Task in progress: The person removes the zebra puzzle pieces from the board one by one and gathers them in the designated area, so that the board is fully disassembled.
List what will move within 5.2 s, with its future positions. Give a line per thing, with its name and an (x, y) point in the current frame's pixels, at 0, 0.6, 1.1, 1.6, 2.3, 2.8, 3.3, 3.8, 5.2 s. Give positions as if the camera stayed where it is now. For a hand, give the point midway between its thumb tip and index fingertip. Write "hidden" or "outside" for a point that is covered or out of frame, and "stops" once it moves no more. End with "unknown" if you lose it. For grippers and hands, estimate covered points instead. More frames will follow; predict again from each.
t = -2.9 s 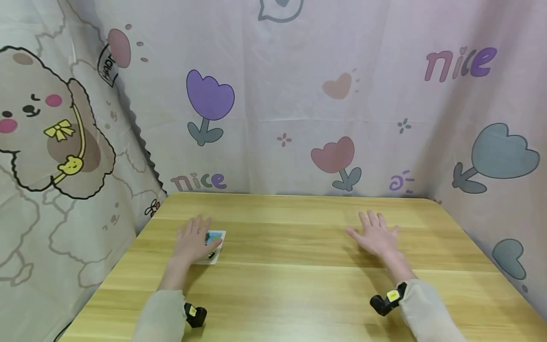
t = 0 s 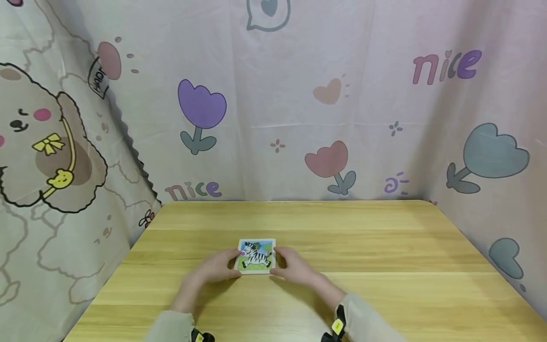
square wooden puzzle board: (256, 256) (285, 260) (301, 265) stops
blue puzzle piece with zebra ear: (245, 246) (274, 250) (289, 254) (292, 255) (292, 255) (292, 255) (292, 255) (292, 253) (335, 243)
puzzle piece with zebra mane: (256, 246) (285, 250) (300, 254) stops
puzzle piece with sky and tree: (268, 247) (296, 250) (311, 254) (314, 255) hidden hidden hidden hidden (315, 255)
puzzle piece with pink zebra muzzle: (244, 255) (273, 259) (289, 263) stops
puzzle piece with zebra striped torso: (256, 257) (285, 261) (301, 265) stops
puzzle piece with zebra rump: (268, 257) (296, 261) (312, 265) (316, 267) stops
left hand: (235, 266) (262, 272) (279, 277) (283, 279) (290, 301) stops
right hand: (266, 261) (298, 266) (315, 271) (318, 265) (293, 252) (285, 259) (286, 259) (287, 255) (331, 242)

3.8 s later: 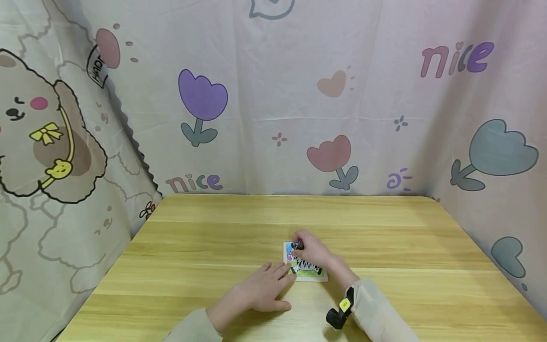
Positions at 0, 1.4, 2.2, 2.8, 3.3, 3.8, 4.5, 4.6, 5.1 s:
blue puzzle piece with zebra ear: (292, 248) (336, 239) stops
right hand: (287, 251) (332, 238) (329, 234) (298, 245) (291, 254) (290, 254) (291, 249) stops

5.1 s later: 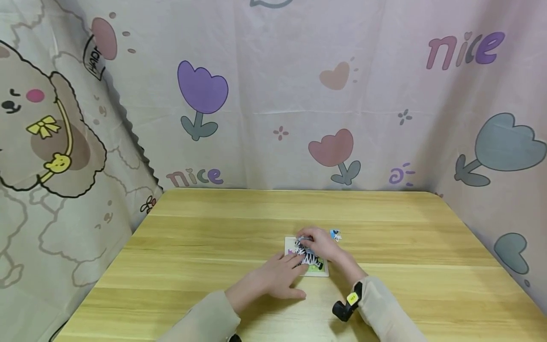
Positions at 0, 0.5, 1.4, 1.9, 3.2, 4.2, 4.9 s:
puzzle piece with zebra mane: (304, 240) (315, 233) (352, 236) stops
right hand: (293, 242) (308, 231) (349, 234) (348, 234) (311, 246) (307, 253) (307, 247)

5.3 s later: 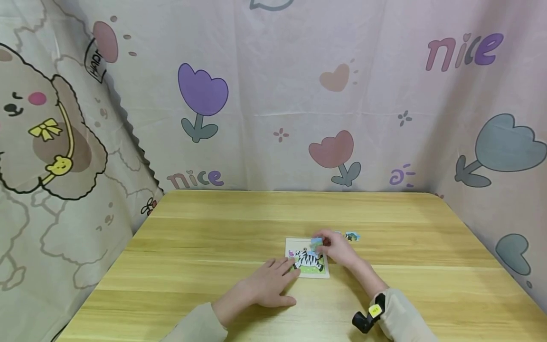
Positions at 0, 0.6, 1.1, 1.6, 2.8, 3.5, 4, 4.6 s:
puzzle piece with sky and tree: (317, 242) (345, 231) (370, 234) stops
right hand: (310, 245) (338, 232) (363, 232) (364, 236) (304, 243) (293, 258) (293, 257) (295, 250)

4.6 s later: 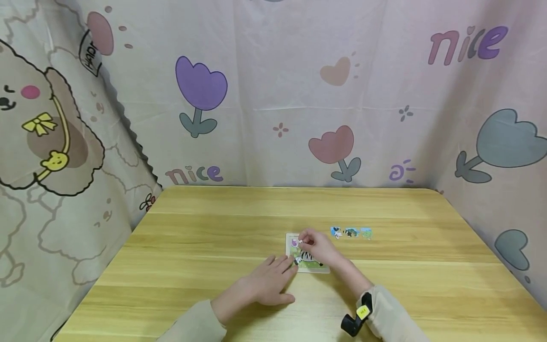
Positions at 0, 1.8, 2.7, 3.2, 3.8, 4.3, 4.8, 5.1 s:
puzzle piece with pink zebra muzzle: (297, 243) (339, 245) stops
puzzle piece with zebra striped torso: (307, 255) (307, 255) (307, 255) (307, 251) (307, 249) (313, 249) (338, 245) (355, 246)
right hand: (294, 247) (339, 246) (307, 247) (301, 253) (302, 253) (308, 247) (334, 241) (350, 242)

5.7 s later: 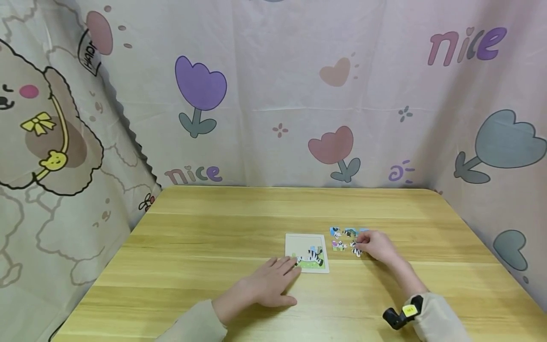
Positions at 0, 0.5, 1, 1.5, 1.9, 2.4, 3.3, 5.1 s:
puzzle piece with zebra rump: (316, 253) (316, 253) (316, 253) (316, 253) (316, 253) (315, 252) (316, 250) (369, 246)
right hand: (352, 247) (353, 246) (350, 241) (324, 243) (312, 252) (310, 255) (311, 249) (366, 244)

